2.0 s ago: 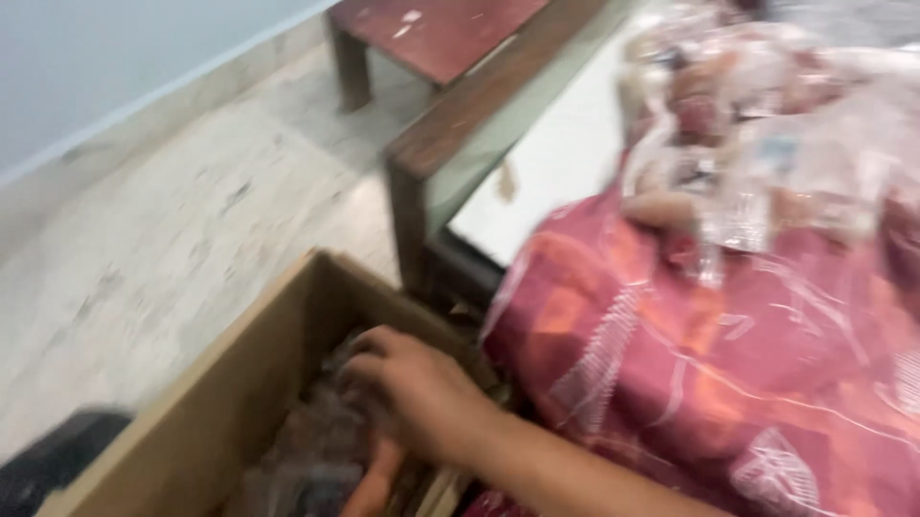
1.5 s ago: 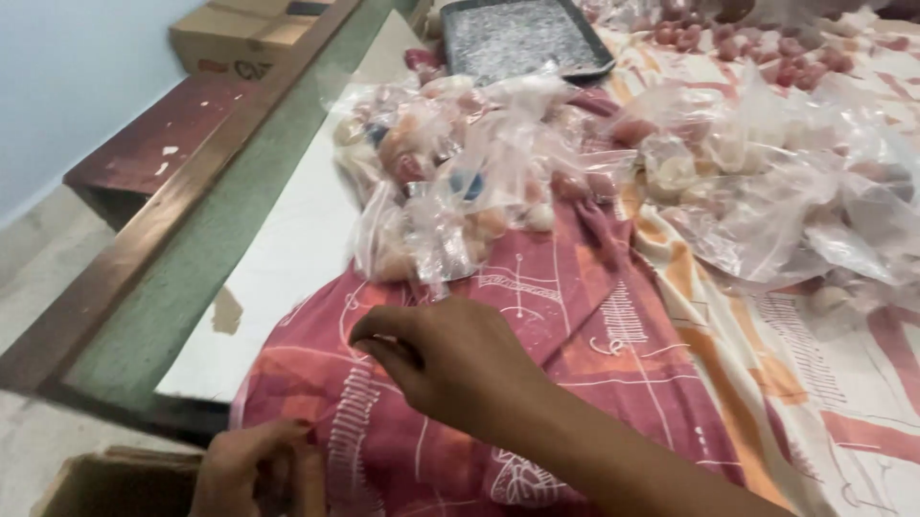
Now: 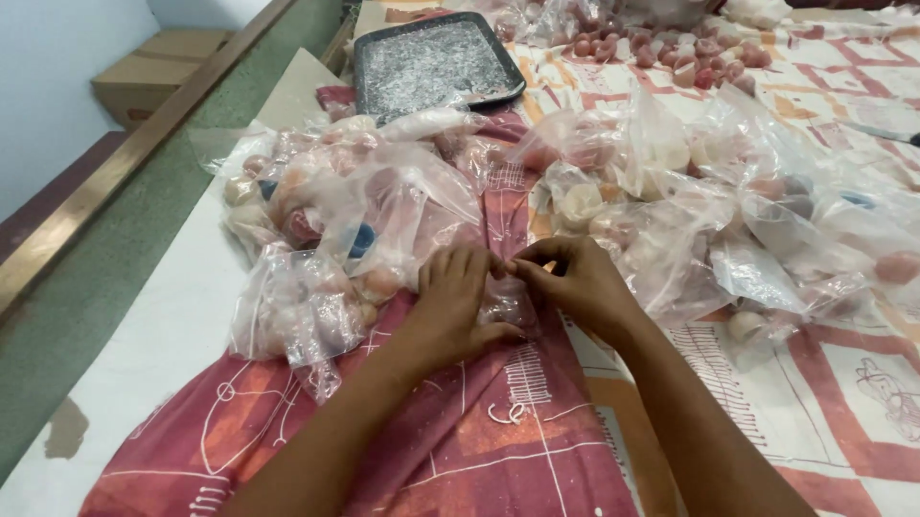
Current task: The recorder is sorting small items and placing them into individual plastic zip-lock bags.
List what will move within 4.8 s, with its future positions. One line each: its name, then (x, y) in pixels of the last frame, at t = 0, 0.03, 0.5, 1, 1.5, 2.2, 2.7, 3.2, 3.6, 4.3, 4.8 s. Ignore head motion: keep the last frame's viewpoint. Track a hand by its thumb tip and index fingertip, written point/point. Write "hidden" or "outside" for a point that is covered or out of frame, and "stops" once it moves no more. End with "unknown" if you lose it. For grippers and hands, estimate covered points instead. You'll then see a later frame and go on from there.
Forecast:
small zip-lock bag of pink round pieces: (505, 299) (503, 301) (497, 305) (480, 305) (482, 301) (485, 302) (481, 299) (482, 297) (477, 297) (465, 316) (460, 324)
left hand: (518, 334)/(496, 265) (517, 337)/(495, 267) (478, 275)/(483, 250) (475, 250)/(476, 244) (481, 269)/(473, 253) (486, 270)/(484, 251) (476, 268)/(471, 249) (464, 262)/(459, 251) (455, 266)/(451, 254) (477, 292)/(479, 273) (477, 299)/(480, 285)
right hand: (515, 262)/(516, 267) (513, 267)/(514, 271) (527, 263)/(527, 275) (504, 276)/(505, 252) (507, 269)/(507, 251) (503, 271)/(502, 258) (509, 271)/(511, 260) (522, 267)/(526, 257) (523, 277)/(531, 274) (504, 296)/(506, 279) (514, 310)/(542, 299)

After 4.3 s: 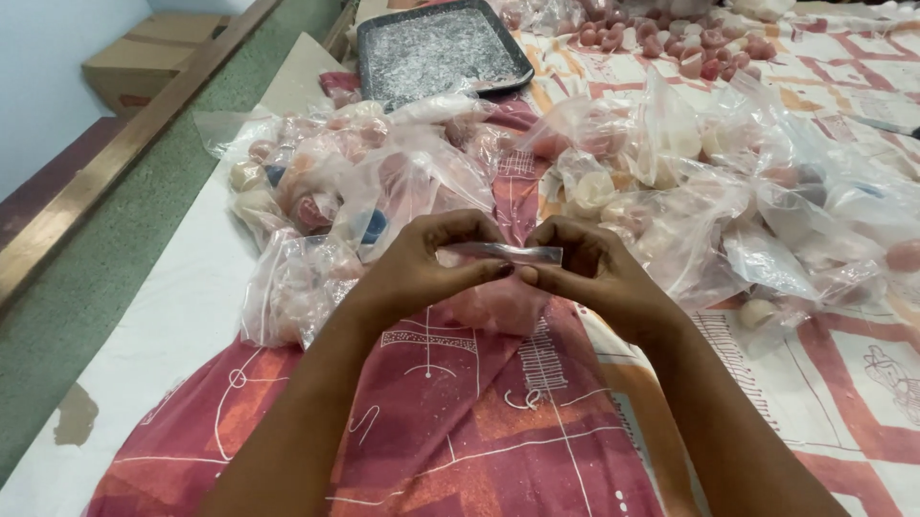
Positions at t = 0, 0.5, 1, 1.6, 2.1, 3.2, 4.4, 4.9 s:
small zip-lock bag of pink round pieces: (497, 296) (494, 303) (498, 305) (501, 302) (502, 295) (512, 308) stops
left hand: (502, 274)/(503, 255) (503, 281)/(504, 267) (508, 279)/(513, 266) (502, 275)/(511, 259) (487, 264)/(486, 255) (486, 279)/(491, 261) (493, 269)/(506, 249) (476, 265)/(497, 265)
right hand: (529, 277)/(530, 261) (538, 292)/(567, 281) (526, 284)/(536, 279) (529, 281)/(529, 267) (543, 277)/(549, 267) (537, 274)/(544, 265) (542, 267)/(534, 259) (555, 262)/(531, 262)

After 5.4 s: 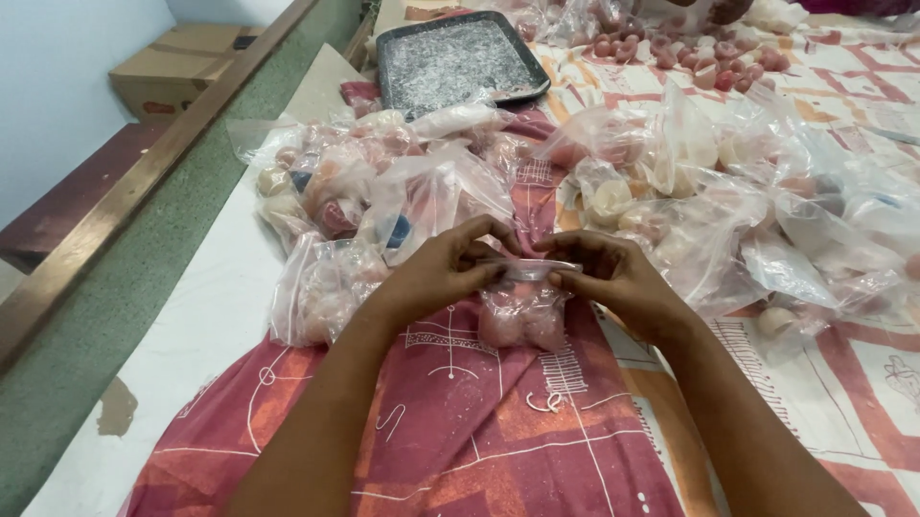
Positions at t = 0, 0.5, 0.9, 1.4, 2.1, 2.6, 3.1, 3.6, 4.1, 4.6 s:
small zip-lock bag of pink round pieces: (522, 306) (524, 304) (526, 302) (524, 301) (526, 308) (525, 307) (527, 309) (530, 313) (539, 321) (540, 298)
left hand: (500, 270)/(513, 255) (502, 274)/(498, 261) (508, 271)/(499, 243) (503, 270)/(500, 249) (486, 282)/(510, 277) (503, 289)/(507, 260) (493, 289)/(498, 270) (510, 300)/(506, 285) (537, 359)/(531, 291) (509, 322)/(512, 295)
right hand: (555, 278)/(540, 250) (553, 273)/(546, 262) (557, 270)/(551, 260) (561, 275)/(548, 257) (574, 279)/(550, 275) (553, 282)/(536, 260) (558, 290)/(541, 282) (559, 297)/(552, 288) (557, 306)/(546, 296) (568, 254)/(538, 258)

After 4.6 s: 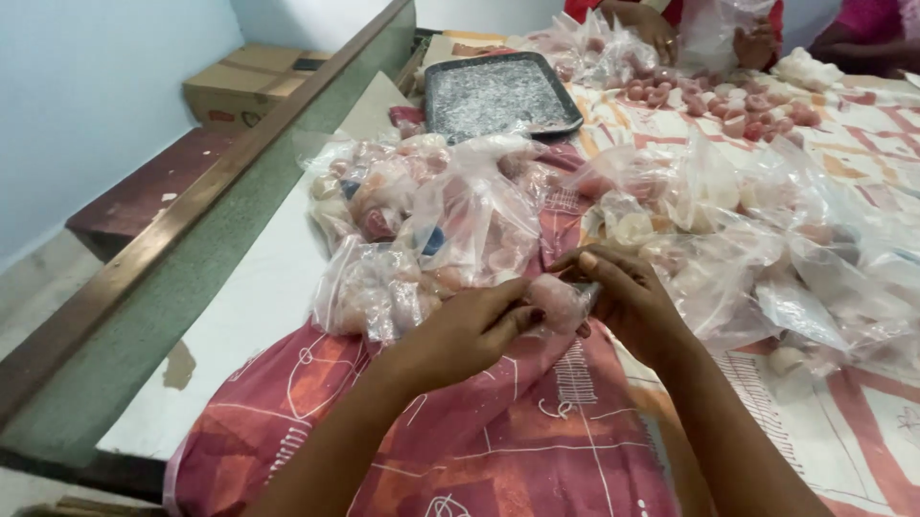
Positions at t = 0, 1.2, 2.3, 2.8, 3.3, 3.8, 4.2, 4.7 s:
small zip-lock bag of pink round pieces: (558, 303) outside outside hidden hidden hidden hidden hidden
small zip-lock bag of orange and cream pieces: (467, 269) (467, 269) (467, 269) (467, 269) (467, 269) (467, 269) (504, 283) (522, 293)
left hand: (527, 321)/(532, 299) outside outside outside outside (454, 321)/(443, 270) (459, 283)/(454, 262) (501, 274)/(479, 265)
right hand: (587, 264)/(558, 268) outside outside outside (298, 392)/(284, 378) (475, 284)/(464, 252) (574, 270)/(562, 271) (570, 273)/(573, 240)

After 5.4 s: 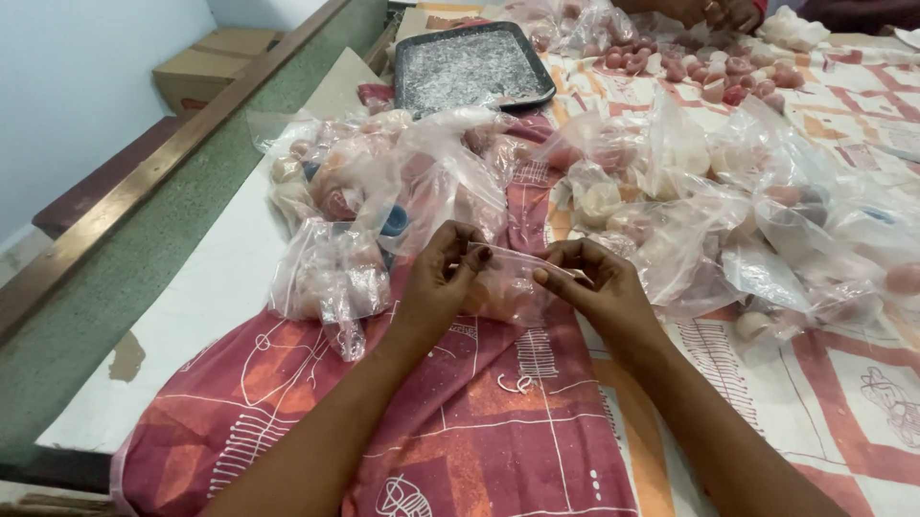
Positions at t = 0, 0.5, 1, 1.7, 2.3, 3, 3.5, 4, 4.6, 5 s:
small zip-lock bag of orange and cream pieces: (506, 287) (511, 289) (509, 287) (509, 304) (514, 306) (514, 307) (518, 307) (516, 308) (525, 304) (532, 307)
left hand: (486, 253)/(482, 245) (492, 259)/(476, 235) (524, 287)/(516, 239) (499, 263)/(496, 232) (512, 274)/(510, 251) (518, 279)/(520, 267) (521, 278)/(528, 266) (518, 278)/(526, 268) (520, 272)/(517, 259) (524, 275)/(525, 261)
right hand: (543, 277)/(548, 264) (549, 274)/(552, 251) (576, 252)/(555, 236) (556, 270)/(548, 259) (549, 280)/(546, 265) (549, 284)/(544, 267) (547, 283)/(541, 272) (546, 283)/(541, 268) (557, 281)/(554, 268) (558, 282)/(555, 269)

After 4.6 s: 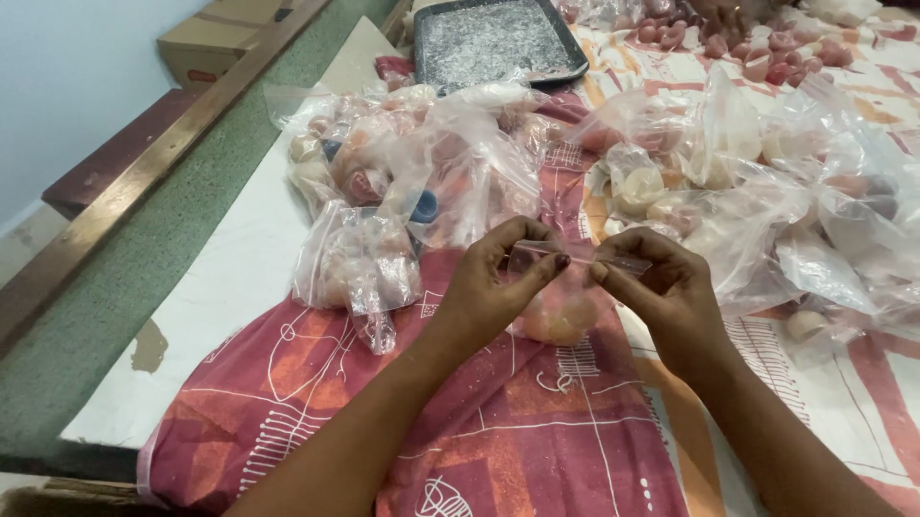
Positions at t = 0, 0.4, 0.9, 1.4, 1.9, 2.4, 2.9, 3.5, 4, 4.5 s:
small zip-lock bag of orange and cream pieces: (559, 297) (568, 300) (578, 296) (577, 293) (554, 279) (556, 278) (562, 285) (558, 286) (559, 294) (562, 300)
left hand: (561, 265)/(557, 250) (566, 269)/(567, 253) (572, 269)/(573, 253) (571, 263)/(568, 250) (526, 233)/(524, 225) (523, 233)/(512, 233) (551, 251)/(541, 234) (549, 259)/(536, 232) (558, 261)/(542, 217) (553, 264)/(557, 248)
right hand: (600, 275)/(596, 261) (602, 276)/(598, 261) (597, 280)/(595, 269) (604, 275)/(603, 262) (617, 263)/(615, 249) (616, 268)/(629, 263) (615, 265)/(617, 252) (601, 275)/(601, 258) (612, 263)/(604, 252) (605, 263)/(584, 251)

